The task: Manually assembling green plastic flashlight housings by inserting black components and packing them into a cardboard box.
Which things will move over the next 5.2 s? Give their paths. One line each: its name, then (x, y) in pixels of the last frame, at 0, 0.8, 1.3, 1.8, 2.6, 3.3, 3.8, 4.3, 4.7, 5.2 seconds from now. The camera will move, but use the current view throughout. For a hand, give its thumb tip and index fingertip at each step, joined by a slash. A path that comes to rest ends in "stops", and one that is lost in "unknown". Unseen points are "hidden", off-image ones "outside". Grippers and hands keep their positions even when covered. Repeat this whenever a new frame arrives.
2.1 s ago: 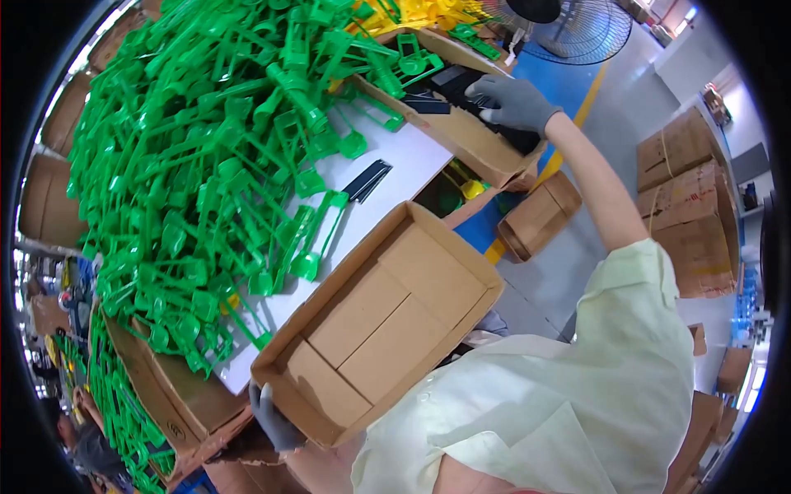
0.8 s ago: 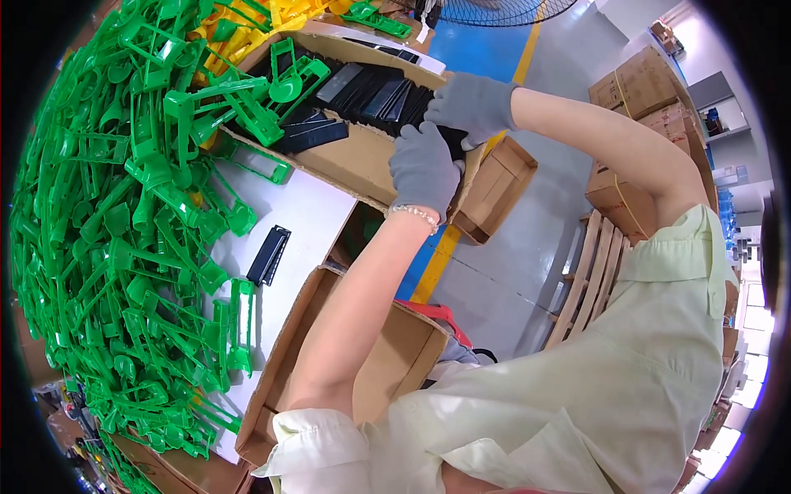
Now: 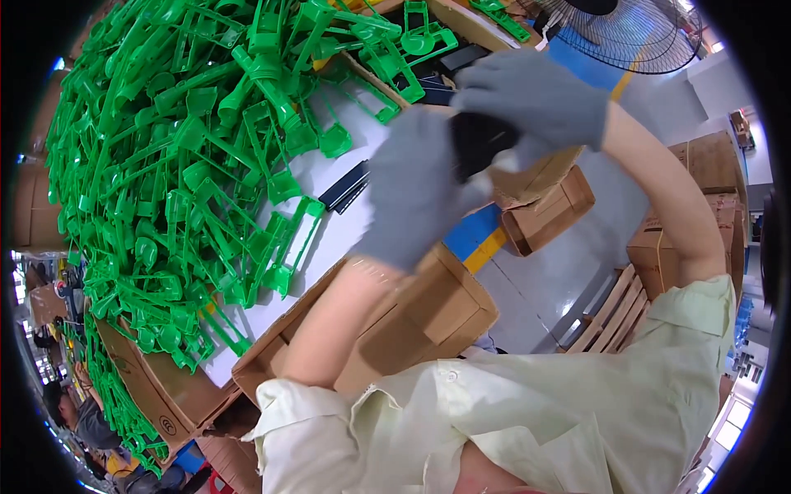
stack of black panels: (480, 138) (348, 190) (326, 184) (324, 192) stops
green flashlight housing: hidden hidden hidden (228, 292) (251, 301) (335, 329) (361, 341) (371, 300) stops
black rectangular panel: hidden hidden hidden (339, 198) (323, 227) (342, 327) (365, 341) (374, 300) stops
green flashlight housing: hidden hidden hidden hidden hidden hidden hidden (262, 245) (262, 228) (293, 296)
black rectangular panel: hidden hidden hidden hidden hidden hidden hidden hidden (347, 218) (339, 242)
left hand: (477, 173)/(451, 122) (368, 209)/(321, 161) (336, 229)/(306, 192) (249, 301)/(238, 295) (251, 331)/(243, 315) (327, 343)/(330, 328) (343, 348)/(344, 336) (332, 295)/(317, 288) (248, 254)/(236, 245) (273, 330)/(272, 310)
right hand: (508, 151)/(471, 106) (344, 171)/(323, 150) (374, 200)/(363, 174) (371, 180)/(366, 172) (354, 212)/(353, 204) (369, 309)/(367, 298) (401, 324)/(404, 305) (370, 205)/(360, 186) (372, 202)/(365, 188) (360, 225)/(361, 217)

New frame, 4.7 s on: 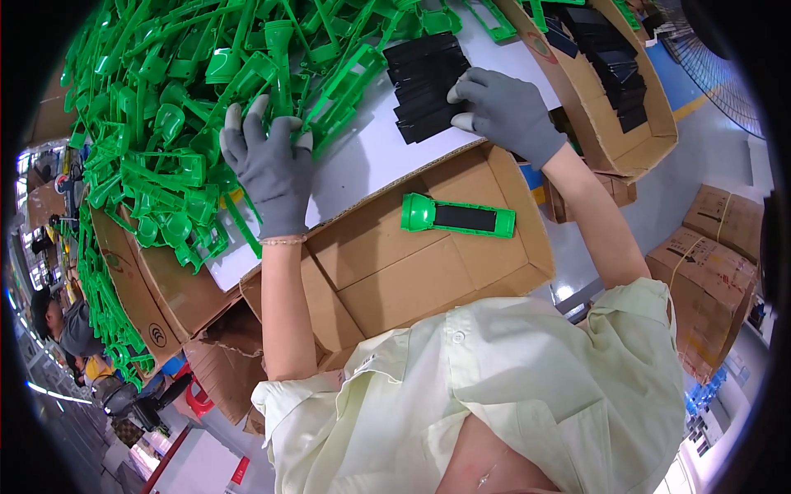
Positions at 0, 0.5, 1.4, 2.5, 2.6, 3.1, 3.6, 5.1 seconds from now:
green flashlight housing: (331, 109) (357, 194) (410, 256) (445, 243) stops
black rectangular panel: (433, 125) (444, 148) (424, 257) (450, 245) stops
green flashlight housing: hidden (358, 175) (358, 175) (358, 175) (361, 178) (370, 194) (412, 234) (396, 283)
black rectangular panel: hidden hidden hidden (436, 123) (435, 126) (456, 169) (426, 240) (403, 281)
left hand: (304, 136)/(294, 121) (324, 230)/(324, 206) (392, 270)/(394, 251) (344, 202)/(329, 188) (310, 194)/(303, 176) (320, 227)/(319, 209) (373, 253)/(380, 235) (369, 283)/(369, 276)
right hand: (465, 116)/(463, 99) (489, 132)/(486, 124) (463, 224)/(471, 196) (468, 124)/(469, 109) (460, 116)/(459, 103) (493, 158)/(480, 146) (456, 226)/(456, 211) (442, 245)/(440, 221)

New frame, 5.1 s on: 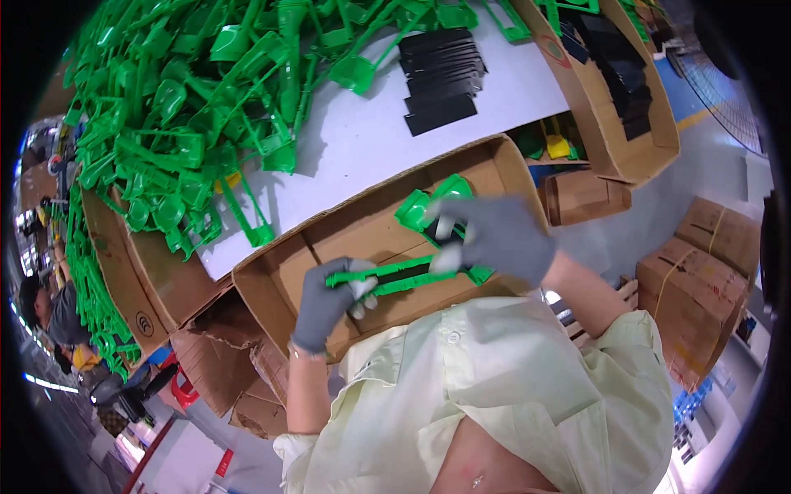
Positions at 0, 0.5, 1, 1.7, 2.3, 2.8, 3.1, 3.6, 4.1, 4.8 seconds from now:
green flashlight housing: (395, 277) (409, 237) stops
black rectangular panel: (405, 274) (415, 251) stops
green flashlight housing: hidden hidden (186, 179) (285, 196) (416, 224) (401, 275) (356, 278) (382, 256) stops
black rectangular panel: hidden (445, 118) (449, 110) (468, 165) (432, 226) (413, 274) (362, 278) (393, 265) stops
green flashlight housing: hidden hidden hidden hidden hidden hidden hidden hidden (168, 209) (398, 237)
black rectangular panel: hidden hidden hidden hidden hidden hidden hidden (449, 95) (494, 150) (429, 230)
left hand: (366, 275)/(367, 269) (256, 176)/(238, 166) (202, 187)/(190, 202) (267, 232)/(254, 210) (390, 243)/(391, 221) (375, 279)/(374, 265) (334, 271)/(328, 270) (195, 187)/(165, 182) (150, 233)/(137, 223) (370, 251)/(372, 226)
right hand: (445, 240)/(444, 214) (464, 119)/(463, 97) (466, 118)/(475, 97) (483, 161)/(481, 152) (446, 223)/(456, 202) (441, 271)/(444, 244) (442, 125)/(418, 103) (444, 103)/(444, 89) (521, 132)/(514, 117) (464, 222)/(457, 208)

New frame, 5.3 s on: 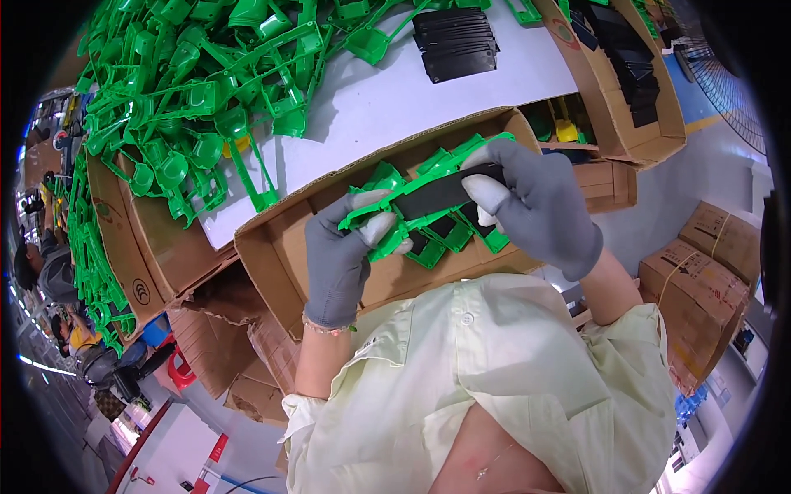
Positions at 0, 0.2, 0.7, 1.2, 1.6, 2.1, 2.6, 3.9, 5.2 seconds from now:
green flashlight housing: (418, 195) (422, 193) (398, 255) (368, 241) stops
black rectangular panel: (445, 193) (440, 195) (410, 256) (373, 246) stops
green flashlight housing: hidden hidden hidden hidden (137, 166) (155, 171) (104, 199) (397, 219) (337, 258)
black rectangular panel: hidden hidden hidden hidden (452, 53) (447, 34) (468, 57) (415, 219) (346, 257)
left hand: (386, 215)/(388, 191) (398, 218)/(396, 195) (374, 264)/(373, 249) (345, 231)/(311, 228) (173, 159)/(151, 174) (155, 185)/(161, 180) (110, 224)/(94, 217) (376, 236)/(375, 212) (190, 162)/(148, 158)
right hand: (477, 182)/(473, 168) (466, 191)/(472, 171) (444, 245)/(447, 219) (459, 82)/(451, 60) (457, 78)/(452, 59) (468, 48)/(461, 34) (498, 53)/(497, 29) (441, 201)/(453, 168) (469, 88)/(473, 73)

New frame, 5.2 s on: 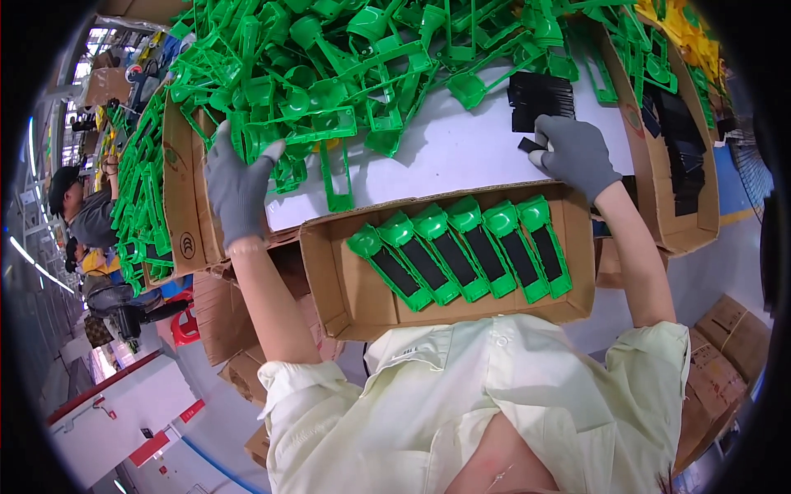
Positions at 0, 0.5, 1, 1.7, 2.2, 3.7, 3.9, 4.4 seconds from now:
green flashlight housing: (297, 130) (322, 166) (476, 232) (464, 279) (352, 290) (354, 259) stops
black rectangular panel: (536, 148) (554, 174) (488, 229) (471, 282) (356, 294) (383, 271) stops
green flashlight housing: hidden hidden hidden hidden hidden (425, 125) (419, 122) (472, 212)
black rectangular panel: hidden hidden hidden hidden hidden (532, 132) (540, 119) (504, 216)
left hand: (274, 146)/(232, 128) (290, 184)/(284, 170) (425, 239)/(436, 220) (435, 284)/(438, 266) (329, 279)/(325, 266) (392, 110)/(367, 80) (389, 128)/(365, 105) (431, 227)/(437, 207)
right hand: (540, 150)/(547, 137) (576, 176)/(574, 150) (508, 223)/(499, 209) (500, 273)/(507, 261) (491, 272)/(491, 229) (525, 136)/(524, 115) (540, 136)/(542, 117) (518, 220)/(522, 202)

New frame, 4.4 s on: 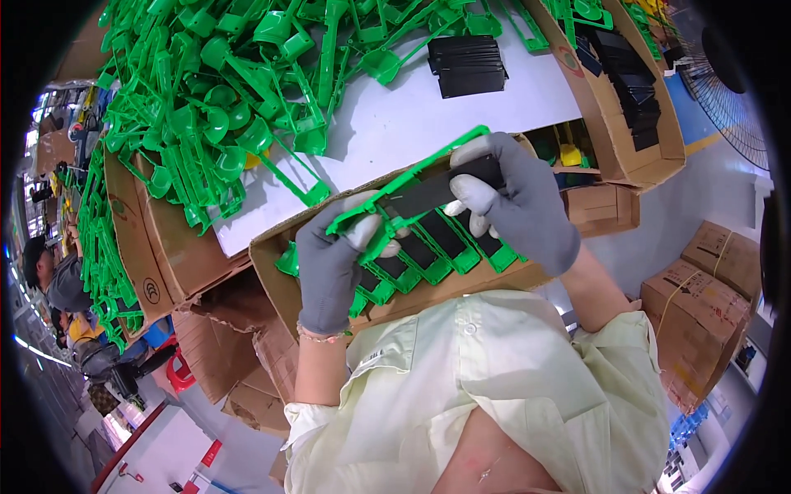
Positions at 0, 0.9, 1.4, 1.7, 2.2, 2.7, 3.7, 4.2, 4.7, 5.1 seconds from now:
green flashlight housing: (389, 263) (389, 263) (389, 263) (389, 263) (377, 223) (359, 262) (408, 259) stops
black rectangular panel: (391, 266) (391, 266) (391, 266) (391, 266) (380, 266) (367, 266) (410, 263) stops
green flashlight housing: (366, 279) (366, 279) (366, 279) (366, 279) (345, 248) (355, 254) (383, 273) stops
green flashlight housing: (297, 266) (297, 266) (297, 266) (297, 266) (336, 274) (332, 271) (332, 271) hidden hidden hidden
green flashlight housing: (408, 191) (418, 204) (406, 248) (294, 299) (305, 285) (304, 277) stops
black rectangular panel: (442, 188) (438, 204) (414, 249) (300, 295) (310, 297) (309, 284) stops
green flashlight housing: hidden hidden (282, 165) (282, 165) (282, 165) (282, 165) (299, 175) (419, 193) (428, 196) (429, 194)
black rectangular panel: hidden hidden hidden hidden hidden hidden (477, 102) (447, 200) stops
left hand: (370, 216)/(375, 194) (392, 227)/(393, 205) (385, 261)/(386, 239) (274, 302)/(267, 283) (290, 264)/(281, 250) (269, 235)/(250, 222) (267, 204)/(260, 194) (386, 221)/(387, 196) (394, 223)/(398, 199) (391, 224)/(396, 199)
right hand: (457, 188)/(460, 169) (450, 198)/(459, 183) (447, 236)/(453, 217) (409, 275)/(394, 250) (362, 294)/(336, 282) (379, 260)/(367, 235) (478, 104)/(470, 79) (471, 195)/(459, 181) (465, 195)/(461, 183) (471, 196)/(469, 177)

